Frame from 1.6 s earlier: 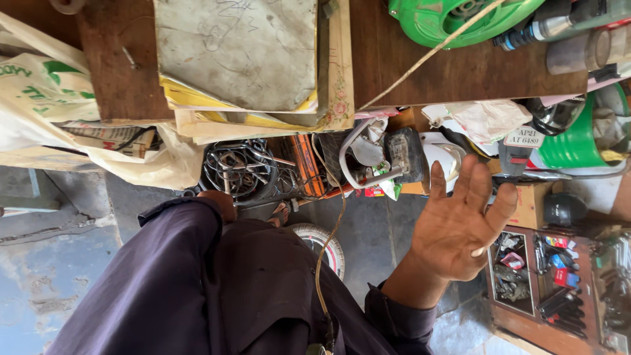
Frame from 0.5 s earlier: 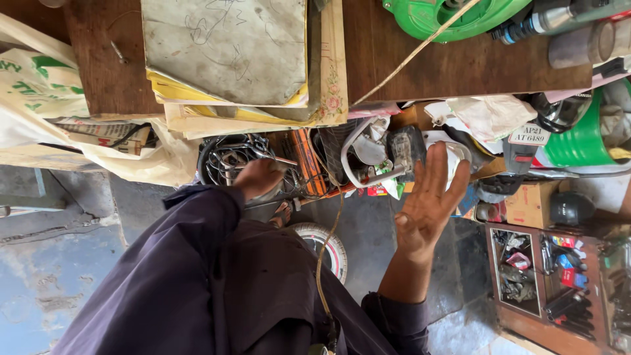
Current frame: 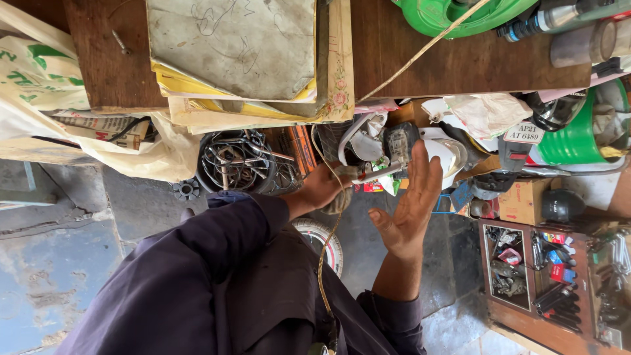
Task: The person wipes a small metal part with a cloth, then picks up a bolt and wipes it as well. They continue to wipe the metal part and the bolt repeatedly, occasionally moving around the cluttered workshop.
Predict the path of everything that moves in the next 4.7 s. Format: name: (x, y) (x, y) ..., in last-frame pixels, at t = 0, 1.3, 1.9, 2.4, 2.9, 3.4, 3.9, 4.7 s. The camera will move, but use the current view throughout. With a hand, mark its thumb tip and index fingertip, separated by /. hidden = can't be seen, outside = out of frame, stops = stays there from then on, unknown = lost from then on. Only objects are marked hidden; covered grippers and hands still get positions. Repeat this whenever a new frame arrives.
dirty grey cloth rag: (338, 197) (423, 170) (426, 160) (448, 154) (473, 97) (468, 97) stops
left hand: (353, 177)/(355, 175) (408, 189)/(424, 159) (410, 176)/(423, 143) (440, 173)/(455, 146) (473, 107)/(478, 86) (471, 106)/(475, 85) (471, 104)/(475, 85) (477, 103)/(475, 86)
right hand: (369, 210)/(437, 157) (451, 230)/(512, 197) (467, 208)/(502, 210) (508, 189)/(536, 186) (482, 94)/(475, 75) (483, 91)/(472, 76) (482, 91)/(472, 71) (478, 90)/(489, 62)

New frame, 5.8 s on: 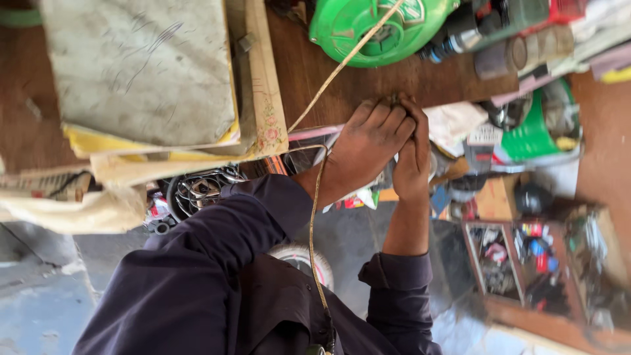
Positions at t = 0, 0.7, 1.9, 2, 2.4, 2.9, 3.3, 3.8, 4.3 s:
dirty grey cloth rag: (396, 102) (398, 108) (408, 111) (408, 111) (413, 109) (411, 115) (332, 226) (338, 224) (396, 262)
left hand: (397, 138)/(407, 114) (399, 145)/(406, 118) (395, 144)/(400, 116) (396, 143)/(400, 116) (396, 143)/(399, 124) (394, 150)/(395, 134) (334, 233)/(339, 205) (348, 232)/(355, 202) (393, 282)/(419, 224)
right hand: (407, 136)/(406, 101) (401, 147)/(409, 118) (400, 138)/(400, 118) (394, 136)/(405, 110) (397, 129)/(418, 102) (397, 138)/(409, 118) (340, 216)/(333, 213) (354, 212)/(347, 194) (410, 288)/(409, 249)

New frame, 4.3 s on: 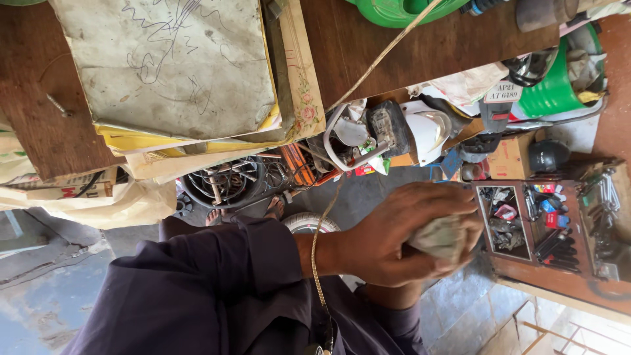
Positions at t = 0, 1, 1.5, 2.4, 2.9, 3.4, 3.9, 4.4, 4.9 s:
dirty grey cloth rag: (439, 238) (535, 262) (512, 289) (407, 183) (421, 207) (385, 203) (389, 203) (382, 196) (375, 225)
left hand: (444, 261)/(470, 201) (405, 201)/(409, 146) (418, 241)/(436, 189) (383, 147)/(388, 138) (395, 156)/(399, 139) (367, 166)/(371, 164) (384, 179)/(387, 170) (380, 168)/(383, 173) (380, 210)/(384, 218)
right hand: (449, 261)/(446, 222) (572, 278)/(557, 247) (543, 323)/(535, 261) (426, 176)/(422, 165) (448, 202)/(438, 187) (400, 201)/(392, 185) (397, 200)/(389, 184) (369, 204)/(390, 181) outside

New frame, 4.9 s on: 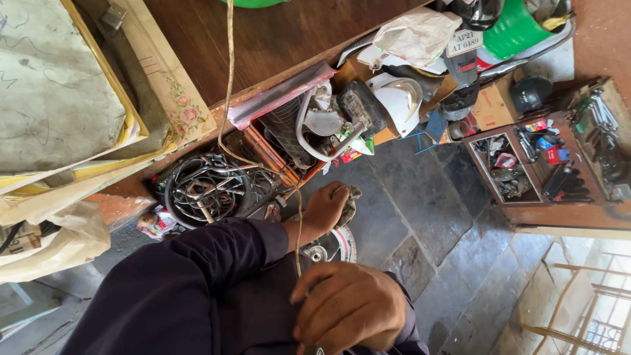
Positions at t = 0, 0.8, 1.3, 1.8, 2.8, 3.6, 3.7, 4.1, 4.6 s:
dirty grey cloth rag: (348, 205) (355, 211) (358, 214) (461, 175) (576, 169) (607, 194) (603, 195) (625, 178) outside
left hand: (348, 189)/(355, 196) (323, 229)/(320, 233) (358, 206)/(360, 202) (471, 161)/(466, 173) (584, 170)/(579, 172) (618, 194)/(607, 195) (614, 194)/(603, 194) outside/(628, 179) outside
right hand: (340, 343)/outside (278, 246)/(265, 231) (340, 213)/(333, 203) (511, 142)/(518, 129) (622, 147)/(621, 157) outside outside outside outside

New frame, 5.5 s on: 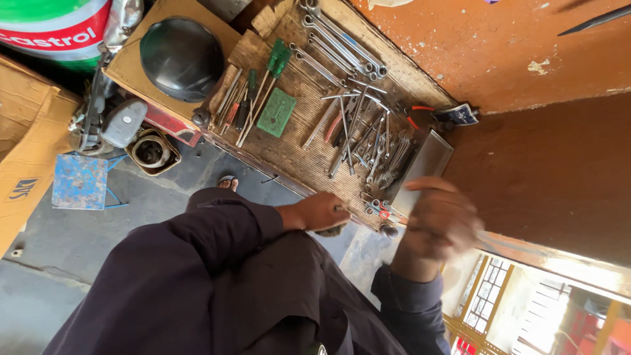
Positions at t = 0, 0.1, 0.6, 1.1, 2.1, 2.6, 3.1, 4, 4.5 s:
dirty grey cloth rag: (332, 227) (331, 219) (337, 218) (334, 220) (379, 198) (346, 330) outside (349, 296) (382, 248)
left hand: (349, 217)/(340, 223) (347, 205)/(335, 208) (354, 211)/(343, 212) (349, 212)/(341, 215) (372, 200)/(372, 209) (360, 311)/(351, 324) outside (370, 288)/(348, 291) (409, 294)/(418, 275)
right hand: (449, 248)/(417, 224) (407, 206)/(387, 211) (377, 226)/(356, 236) (370, 216)/(350, 226) (388, 196)/(392, 195) (350, 332)/(355, 335) outside (376, 295)/(364, 293) (386, 248)/(377, 243)

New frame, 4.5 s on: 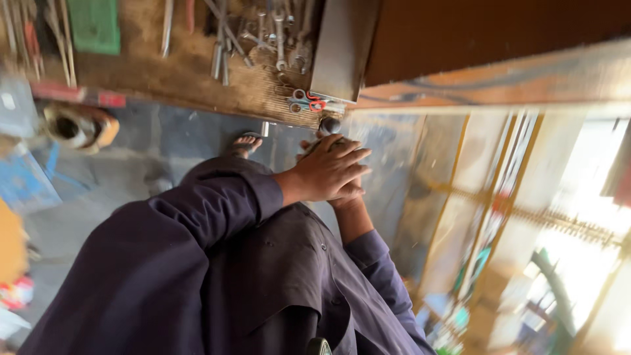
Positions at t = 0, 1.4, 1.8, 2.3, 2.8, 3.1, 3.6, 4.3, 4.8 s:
dirty grey cloth rag: (320, 148) hidden (352, 142) (342, 142) (343, 138) (347, 137) (349, 134) (358, 134) (389, 122)
left hand: (356, 193)/(365, 167) (368, 186)/(368, 162) (358, 179)/(361, 149) (355, 177)/(352, 150) (358, 175)/(352, 148) (358, 174)/(353, 149) (357, 173)/(352, 148) (361, 167)/(365, 141) (363, 146)/(354, 135)
right hand: (335, 144)/(323, 142) (357, 165)/(347, 159) (350, 159)/(339, 155) (346, 158)/(337, 157) (347, 155)/(338, 151) (348, 156)/(339, 153) (347, 154)/(339, 152) (358, 154)/(351, 153) (424, 105)/(409, 104)

